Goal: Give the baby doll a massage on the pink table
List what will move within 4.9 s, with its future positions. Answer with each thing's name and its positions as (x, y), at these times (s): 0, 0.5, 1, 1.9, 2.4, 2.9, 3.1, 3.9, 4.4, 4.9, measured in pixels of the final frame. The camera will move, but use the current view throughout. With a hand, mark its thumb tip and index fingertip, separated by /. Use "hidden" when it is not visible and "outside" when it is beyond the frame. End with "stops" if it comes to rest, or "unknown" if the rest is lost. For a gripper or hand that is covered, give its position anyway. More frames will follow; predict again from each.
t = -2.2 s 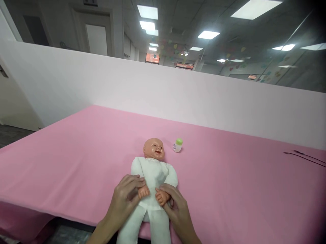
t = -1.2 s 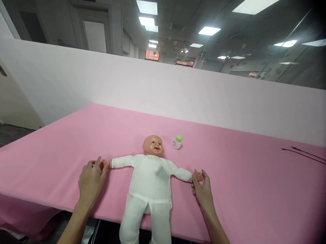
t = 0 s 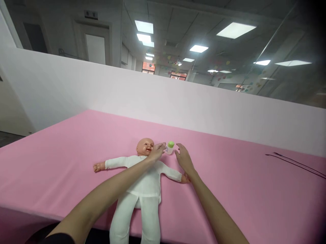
left hand: (165, 145)/(169, 145) (169, 137)/(170, 140) (151, 155)/(164, 151) (144, 183)/(144, 167) (142, 172)/(137, 159) (136, 181)/(133, 166) (141, 180)/(138, 164) (103, 166)/(103, 166) (112, 168)/(112, 164) (123, 155)/(123, 149)

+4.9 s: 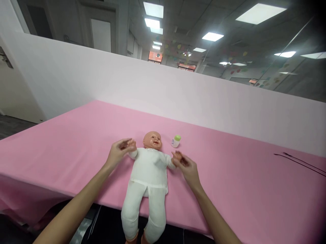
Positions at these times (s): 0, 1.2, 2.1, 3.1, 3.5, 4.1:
left hand: (133, 145)/(132, 140) (144, 139)/(138, 144) (143, 139)/(136, 144) (131, 166)/(133, 164) (136, 159)/(136, 160) (134, 171)/(135, 169)
right hand: (174, 159)/(173, 155) (166, 145)/(167, 148) (167, 146)/(167, 148) (174, 172)/(170, 165) (172, 164)/(168, 159) (172, 182)/(167, 174)

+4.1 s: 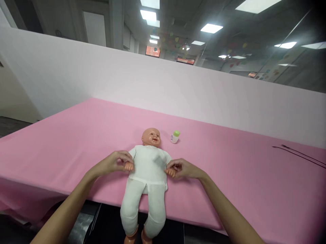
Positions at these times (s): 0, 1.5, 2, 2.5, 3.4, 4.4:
left hand: (132, 168)/(133, 166) (172, 125)/(178, 133) unknown
right hand: (172, 178)/(167, 170) (178, 142)/(179, 132) (176, 139)/(174, 131) (158, 155)/(160, 137) (149, 156)/(148, 146) (157, 173)/(161, 161)

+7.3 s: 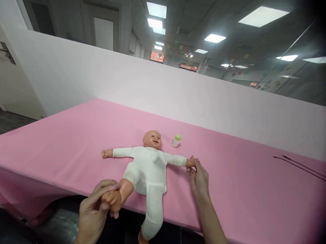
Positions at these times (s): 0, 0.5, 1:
left hand: (115, 198)/(116, 190) (133, 174)/(137, 174) (129, 194)/(132, 191)
right hand: (193, 157)/(190, 159) (172, 148)/(172, 154) (183, 149)/(184, 154)

